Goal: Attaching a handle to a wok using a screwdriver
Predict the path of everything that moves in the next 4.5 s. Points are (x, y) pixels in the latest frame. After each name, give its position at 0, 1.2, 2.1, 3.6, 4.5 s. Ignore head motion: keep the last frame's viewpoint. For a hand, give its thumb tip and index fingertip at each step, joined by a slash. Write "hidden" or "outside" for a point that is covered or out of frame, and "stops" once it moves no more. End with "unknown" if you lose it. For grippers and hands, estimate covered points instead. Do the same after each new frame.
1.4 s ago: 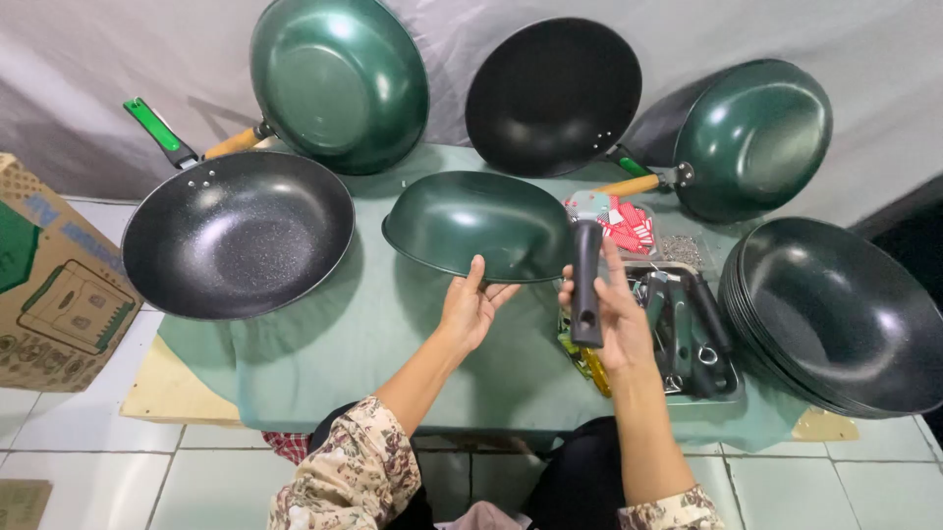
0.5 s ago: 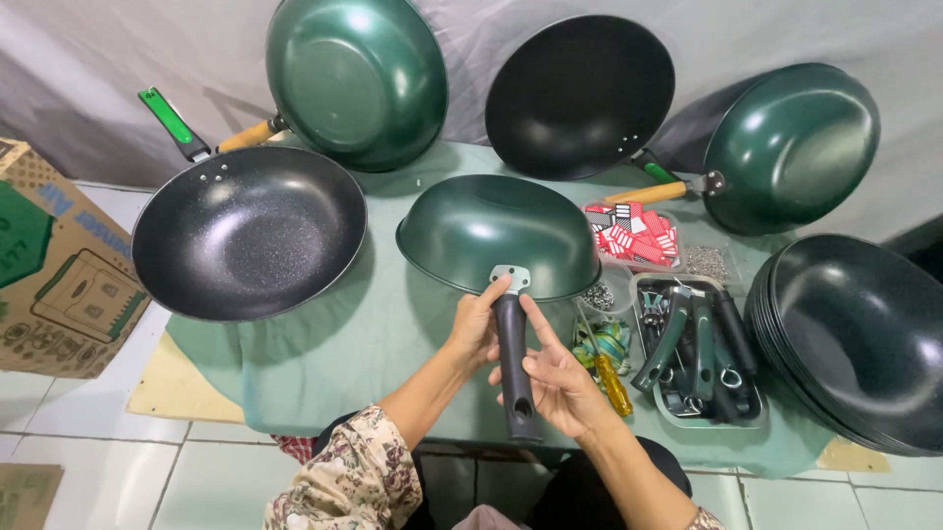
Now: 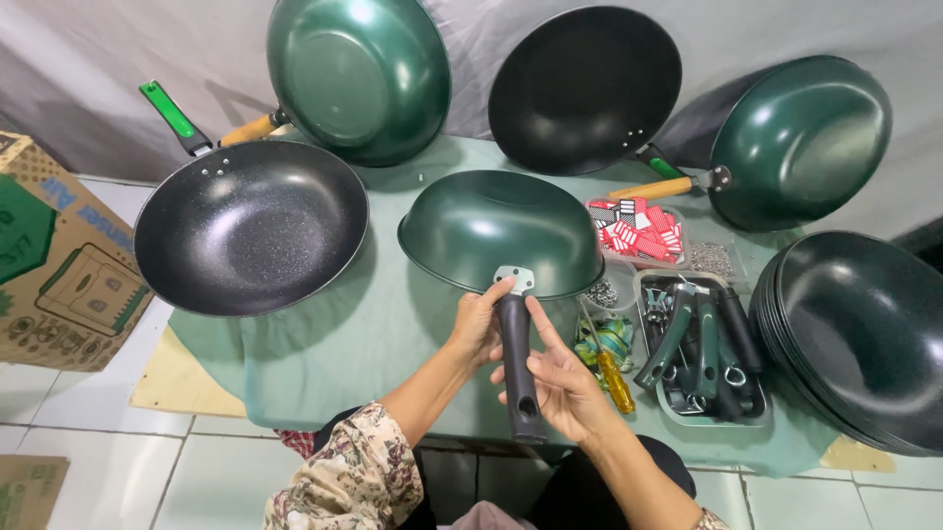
left hand: (505, 281)/(511, 299) (504, 279)/(507, 295) (510, 274)/(486, 298) (506, 279)/(492, 301) (507, 272)/(490, 292)
right hand: (531, 363)/(526, 297) (531, 358)/(526, 297) (622, 283)/(614, 276) (585, 269)/(591, 268) (526, 306)/(526, 299)

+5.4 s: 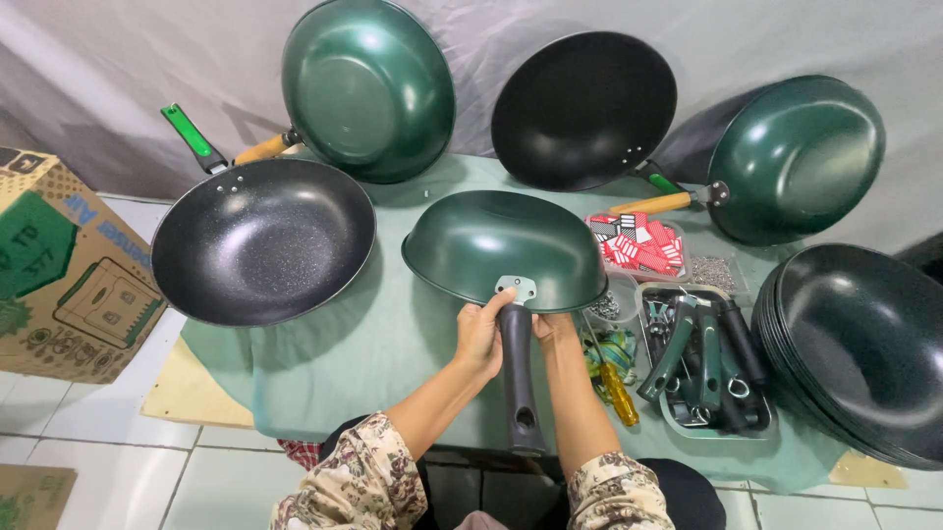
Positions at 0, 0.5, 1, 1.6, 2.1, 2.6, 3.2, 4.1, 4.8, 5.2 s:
right hand: (531, 284)/(526, 266) (533, 288)/(525, 272) (537, 302)/(529, 283) (614, 295)/(619, 270) (596, 282)/(597, 287) (609, 264)/(622, 266) (518, 284)/(510, 278) stops

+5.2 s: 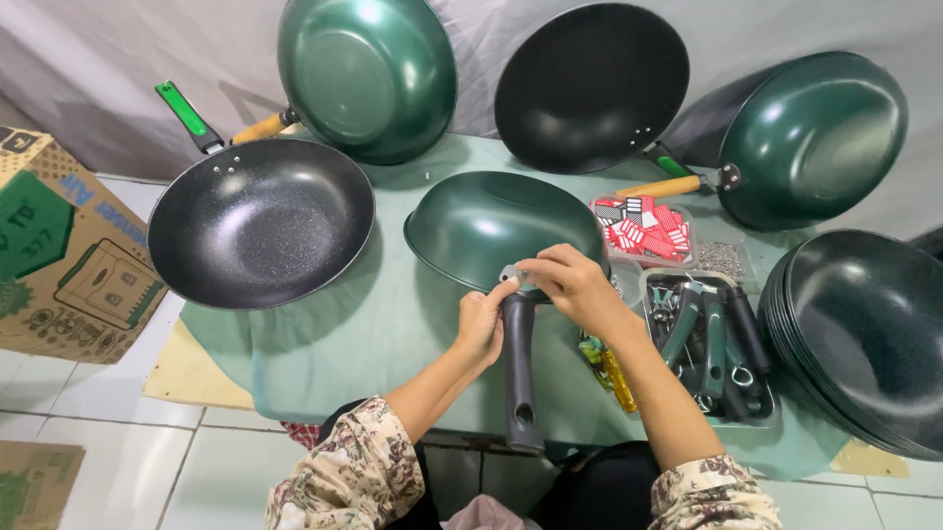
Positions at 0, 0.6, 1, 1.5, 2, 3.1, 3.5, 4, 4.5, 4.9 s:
right hand: (530, 274)/(523, 268) (527, 273)/(523, 273) (528, 271)/(521, 273) (525, 269)/(520, 268) (529, 268)/(523, 269) (534, 262)/(529, 254) (553, 262)/(529, 269) (555, 258)/(530, 266) (531, 268)/(523, 269) (527, 268)/(521, 269)

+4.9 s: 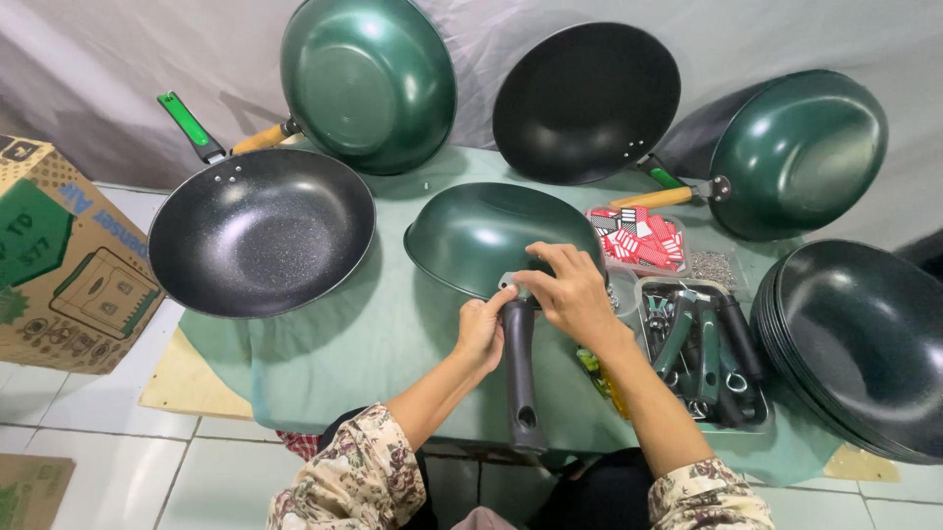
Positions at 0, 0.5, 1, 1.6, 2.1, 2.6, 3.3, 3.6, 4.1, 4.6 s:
black handle with metal bracket: (520, 362) (521, 362) (516, 356) (513, 357) (514, 356) (509, 347) stops
right hand: (523, 277)/(518, 277) (535, 266)/(530, 257) (617, 286)/(610, 281) (601, 291)/(602, 290) (597, 292)/(600, 290) (611, 281)/(605, 281) (534, 297)/(537, 275) (527, 290)/(530, 261) (523, 289)/(524, 259) (529, 280)/(530, 258)

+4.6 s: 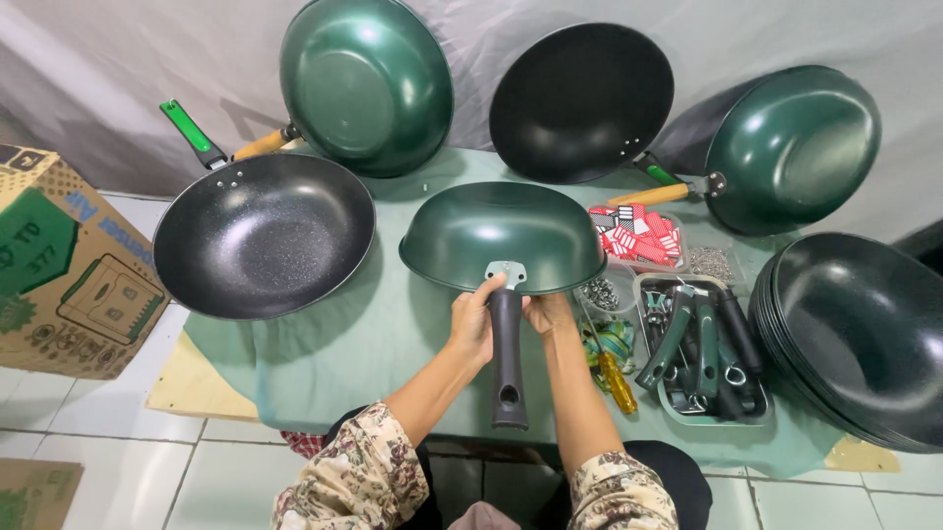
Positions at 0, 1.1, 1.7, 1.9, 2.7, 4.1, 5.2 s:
left hand: (508, 272)/(481, 299) (508, 275)/(483, 296) (506, 273)/(483, 296) (506, 275)/(490, 300) (504, 278)/(496, 298) stops
right hand: (529, 280)/(529, 258) (547, 276)/(537, 262) (605, 285)/(592, 272) (623, 279)/(609, 267) (611, 270)/(609, 274) (536, 279)/(531, 272) (521, 279)/(523, 267)

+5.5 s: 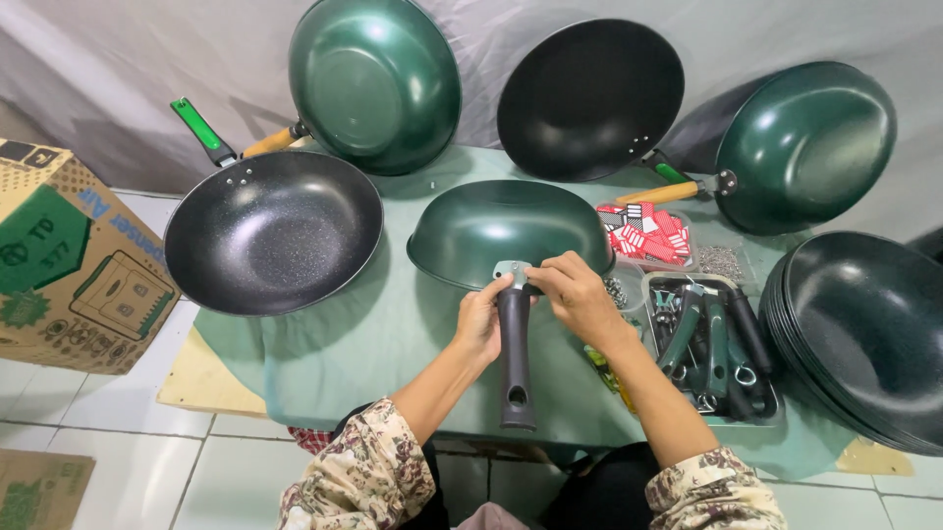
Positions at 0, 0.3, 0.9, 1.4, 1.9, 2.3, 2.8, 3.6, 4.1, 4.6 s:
left hand: (511, 275)/(507, 294) (510, 278)/(505, 296) (508, 276)/(502, 297) (509, 278)/(500, 302) (514, 278)/(504, 296) (489, 270)/(493, 288) (487, 275)/(490, 293) (495, 282)/(491, 292) (502, 280)/(501, 288) (497, 280)/(495, 270)
right hand: (536, 273)/(526, 273) (531, 277)/(523, 266) (560, 275)/(529, 272) (556, 276)/(533, 282) (527, 280)/(530, 281) (642, 251)/(638, 241) (599, 289)/(603, 286) (600, 279)/(602, 279) (602, 274)/(596, 270) (554, 286)/(546, 276)

